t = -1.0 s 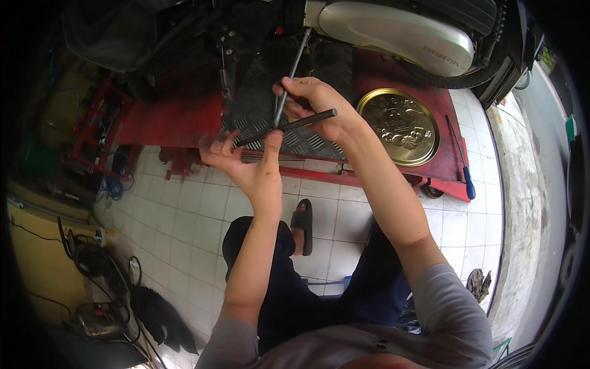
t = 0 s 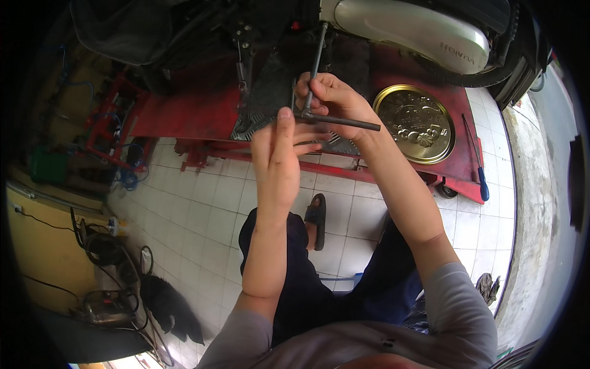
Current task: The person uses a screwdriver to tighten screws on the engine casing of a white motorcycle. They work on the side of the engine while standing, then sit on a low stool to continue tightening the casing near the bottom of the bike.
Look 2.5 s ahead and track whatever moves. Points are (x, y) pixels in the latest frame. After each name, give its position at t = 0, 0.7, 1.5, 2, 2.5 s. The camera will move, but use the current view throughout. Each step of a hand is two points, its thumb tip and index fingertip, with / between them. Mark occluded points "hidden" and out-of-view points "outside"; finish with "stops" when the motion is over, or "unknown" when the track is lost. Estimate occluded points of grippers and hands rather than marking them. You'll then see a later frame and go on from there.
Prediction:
left hand: (276, 108)/(300, 107) (317, 158)/(289, 132) (333, 171)/(315, 122) (350, 170)/(320, 115) (346, 175)/(307, 126)
right hand: (314, 79)/(302, 95) (314, 68)/(308, 84) (313, 68)/(303, 78) (311, 68)/(305, 78) (316, 64)/(308, 73)

